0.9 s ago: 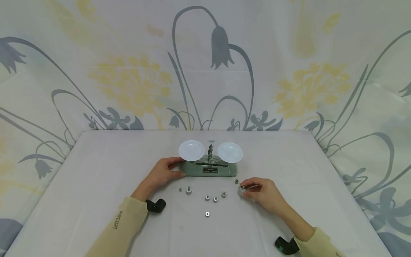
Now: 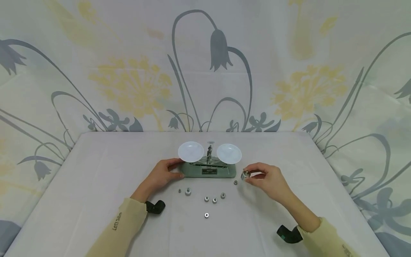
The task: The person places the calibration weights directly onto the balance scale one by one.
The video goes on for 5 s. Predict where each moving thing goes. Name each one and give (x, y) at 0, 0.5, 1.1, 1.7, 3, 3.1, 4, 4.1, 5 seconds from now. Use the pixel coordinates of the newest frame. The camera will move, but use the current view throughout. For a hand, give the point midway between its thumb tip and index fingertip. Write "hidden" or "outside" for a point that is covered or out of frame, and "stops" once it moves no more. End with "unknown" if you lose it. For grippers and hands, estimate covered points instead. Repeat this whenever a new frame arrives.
large silver calibration weight: (245, 176) (243, 164) (240, 154) (232, 151) (224, 152) stops
right hand: (246, 176) (245, 164) (241, 155) (233, 151) (225, 152) (226, 153) (244, 149) (246, 150) (246, 163)

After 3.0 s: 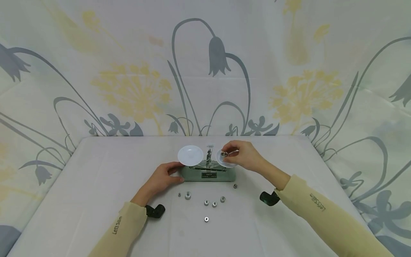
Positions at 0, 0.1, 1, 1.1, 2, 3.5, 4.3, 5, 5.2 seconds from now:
right hand: (225, 156) (225, 156) (243, 153) (245, 153) (245, 167) (238, 186) stops

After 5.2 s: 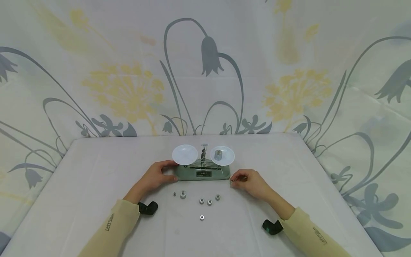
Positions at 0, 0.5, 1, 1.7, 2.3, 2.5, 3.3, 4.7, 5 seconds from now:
small silver calibration weight: (232, 182) (235, 179) (237, 174) (241, 168) (240, 155) (238, 151) (228, 149) (223, 155) (223, 156)
right hand: (233, 183) (237, 179) (238, 175) (242, 168) (242, 155) (240, 152) (230, 149) (226, 153) (226, 152)

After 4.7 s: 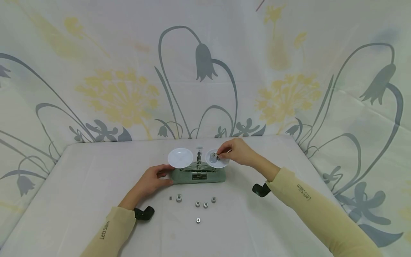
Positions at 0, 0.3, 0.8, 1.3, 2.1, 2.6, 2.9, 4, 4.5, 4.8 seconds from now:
right hand: (221, 156) (221, 155) (227, 153) (234, 156) (236, 173) (227, 184) (222, 189) (214, 200) stops

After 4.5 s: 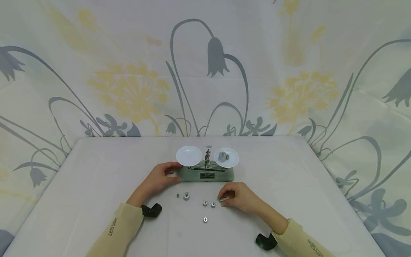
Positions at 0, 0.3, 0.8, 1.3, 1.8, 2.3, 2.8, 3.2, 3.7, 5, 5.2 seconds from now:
medium silver calibration weight: (222, 199) (222, 199) (223, 199) (224, 197) (226, 194) (230, 190) (231, 187) (232, 182) (235, 172) (235, 158) (233, 158)
right hand: (221, 201) (221, 200) (223, 199) (224, 198) (227, 194) (230, 190) (230, 187) (231, 183) (235, 173) (236, 158) (235, 158)

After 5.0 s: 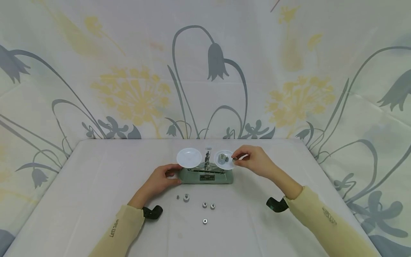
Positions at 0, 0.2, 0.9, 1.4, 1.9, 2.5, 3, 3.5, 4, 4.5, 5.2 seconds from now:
right hand: (235, 160) (234, 161) (232, 161) (231, 161) (232, 160) (240, 157) (244, 165) (239, 179) (227, 193) (216, 203) (213, 207)

